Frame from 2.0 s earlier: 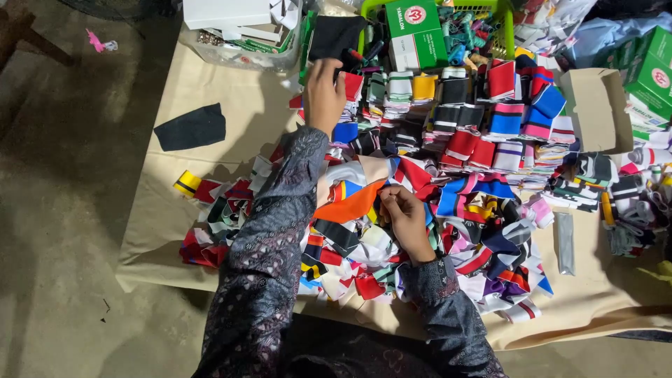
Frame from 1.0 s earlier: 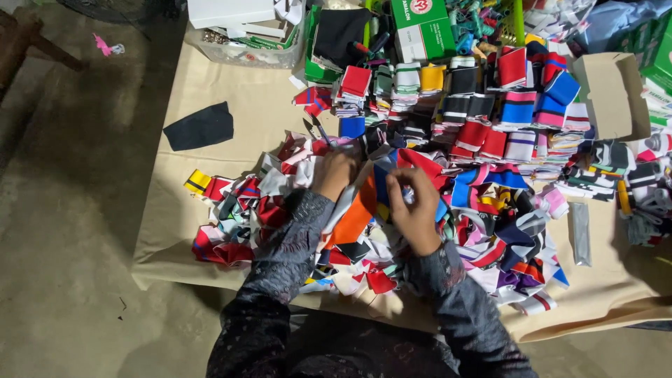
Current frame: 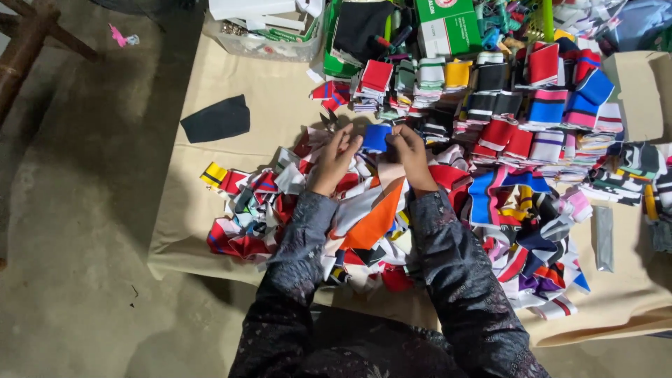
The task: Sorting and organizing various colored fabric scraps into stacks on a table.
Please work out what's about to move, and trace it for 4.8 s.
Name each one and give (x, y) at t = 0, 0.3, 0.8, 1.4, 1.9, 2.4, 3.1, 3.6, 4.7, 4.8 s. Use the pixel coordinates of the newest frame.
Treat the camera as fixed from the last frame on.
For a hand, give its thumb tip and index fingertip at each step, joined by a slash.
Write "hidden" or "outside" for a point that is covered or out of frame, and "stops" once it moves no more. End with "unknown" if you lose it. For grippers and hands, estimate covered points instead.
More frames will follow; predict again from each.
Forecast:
small blue fabric piece: (376, 138) (366, 145) (375, 147) (375, 147) (371, 145) (368, 144) (368, 140) (371, 138) (368, 133) (368, 115)
left hand: (361, 137)/(353, 124) (366, 148)/(359, 139) (364, 148)/(369, 143) (363, 151)/(364, 134) (358, 141)/(354, 129) (354, 137)/(353, 129) (357, 138)/(350, 133) (370, 139)/(363, 136) (364, 129)/(358, 122) (364, 110)/(360, 103)
right hand: (389, 136)/(386, 138) (373, 151)/(376, 135) (380, 149)/(383, 140) (368, 153)/(368, 129) (367, 151)/(377, 134) (373, 145)/(380, 129) (379, 139)/(380, 132) (377, 134)/(378, 129) stops

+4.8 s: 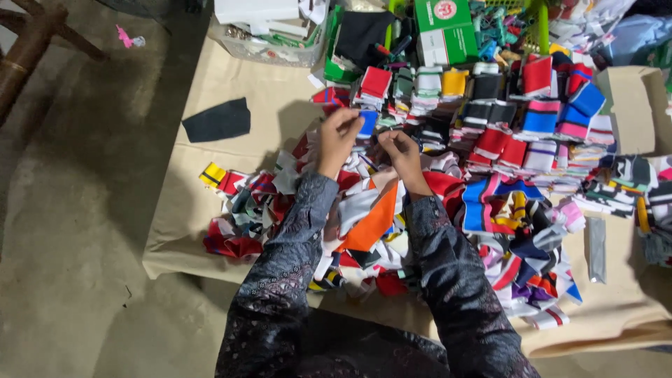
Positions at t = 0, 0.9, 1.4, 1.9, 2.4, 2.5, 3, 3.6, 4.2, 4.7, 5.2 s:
small blue fabric piece: (366, 123) (377, 75) stops
long red fabric strip with blue stripe: (331, 98) (331, 98) (334, 98) (338, 122) (357, 190) (361, 184) (382, 226) (385, 265) (413, 256) (421, 250) (379, 248)
left hand: (363, 118)/(359, 111) (369, 69)/(365, 70) (334, 114)/(332, 104) (337, 121)/(331, 118) (369, 189)/(367, 184) (372, 187)/(367, 183) (427, 282)/(421, 278) (399, 254)/(403, 251) (361, 209)/(358, 199) (332, 201)/(342, 190) (294, 196)/(302, 197)
right hand: (374, 139)/(374, 137) (379, 135)/(376, 140) (393, 152)/(378, 137) (392, 147)/(383, 137) (398, 146)/(390, 140) (398, 158)/(392, 160) (411, 237)/(398, 243) (415, 307)/(406, 300) (485, 298)/(478, 294) (524, 293)/(516, 286) (443, 237)/(461, 237)

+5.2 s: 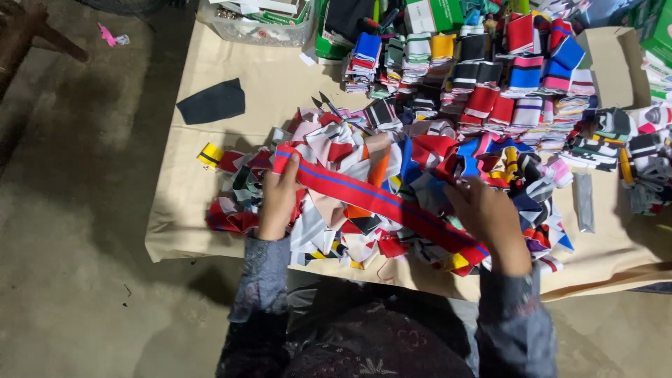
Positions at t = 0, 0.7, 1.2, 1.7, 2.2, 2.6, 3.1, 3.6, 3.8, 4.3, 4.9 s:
long red fabric strip with blue stripe: (380, 202) (357, 196) (354, 200) (407, 213) (455, 218) (433, 208) (423, 207) (409, 200) (405, 195) (412, 206) (415, 191)
small thread snips: (329, 107) (324, 104) (342, 91) (488, 155) (476, 226) (473, 220) (473, 219) (438, 136) (425, 135) (462, 110) (433, 121)
left hand: (294, 159)/(301, 163) (319, 190)/(317, 177) (316, 189)/(324, 175) (349, 177)/(350, 173) (451, 178)/(461, 167) (407, 161)/(424, 167) (394, 158)/(398, 157) (399, 164)/(404, 156) (396, 163)/(400, 156) (405, 152)/(401, 150) (404, 123)/(405, 117)
right hand: (440, 190)/(457, 191) (337, 108)/(341, 106) (344, 94)/(350, 96) (481, 160)/(481, 149) (466, 232)/(465, 219) (460, 233)/(457, 219) (466, 229)/(463, 237) (424, 133)/(419, 151) (415, 136)/(408, 155) (452, 130)/(443, 123) (420, 119)/(415, 134)

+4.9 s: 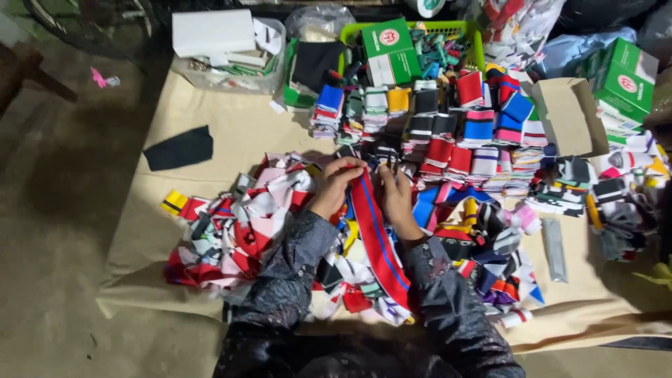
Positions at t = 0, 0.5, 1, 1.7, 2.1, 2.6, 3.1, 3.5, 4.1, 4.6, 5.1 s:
small thread snips: (393, 168) (391, 162) (394, 158) (394, 159) (393, 163) (388, 167) (397, 178) (404, 159) (398, 157) (391, 166) (406, 155)
left hand: (365, 170)/(367, 164) (363, 170)/(365, 163) (361, 166)/(366, 158) (365, 169)/(370, 161) (363, 171)/(368, 162) (355, 161)/(363, 156) (354, 155)/(365, 151) (367, 172)/(371, 163) (367, 175)/(374, 167) (366, 172)/(375, 166) (352, 164)/(359, 156)
right hand: (382, 165)/(378, 180) (382, 158)/(376, 179) (386, 157)/(377, 176) (385, 158)/(377, 179) (386, 159)/(378, 178) (393, 163)/(379, 184) (397, 183)/(404, 186) (394, 163)/(389, 177) (395, 160)/(382, 177) (392, 169)/(381, 174) (403, 160)/(396, 158)

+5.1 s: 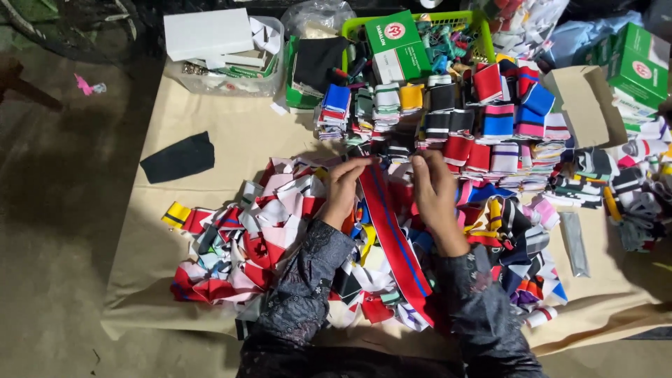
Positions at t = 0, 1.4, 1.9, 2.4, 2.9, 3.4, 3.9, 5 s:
small thread snips: (420, 153) (386, 174) (387, 174) (396, 195) (390, 186) (382, 174) stops
left hand: (362, 165)/(369, 156) (380, 170)/(379, 153) (381, 168)/(379, 160) (382, 171)/(379, 181) (378, 167)/(379, 166) (373, 164)/(376, 155) (376, 169)/(376, 154) (375, 171)/(373, 148)
right hand: (418, 159)/(410, 157) (377, 175)/(374, 168) (382, 169)/(370, 163) (389, 177)/(380, 191) (389, 178)/(381, 186) (375, 176)/(368, 180) (379, 175)/(374, 183) (379, 175)/(374, 185)

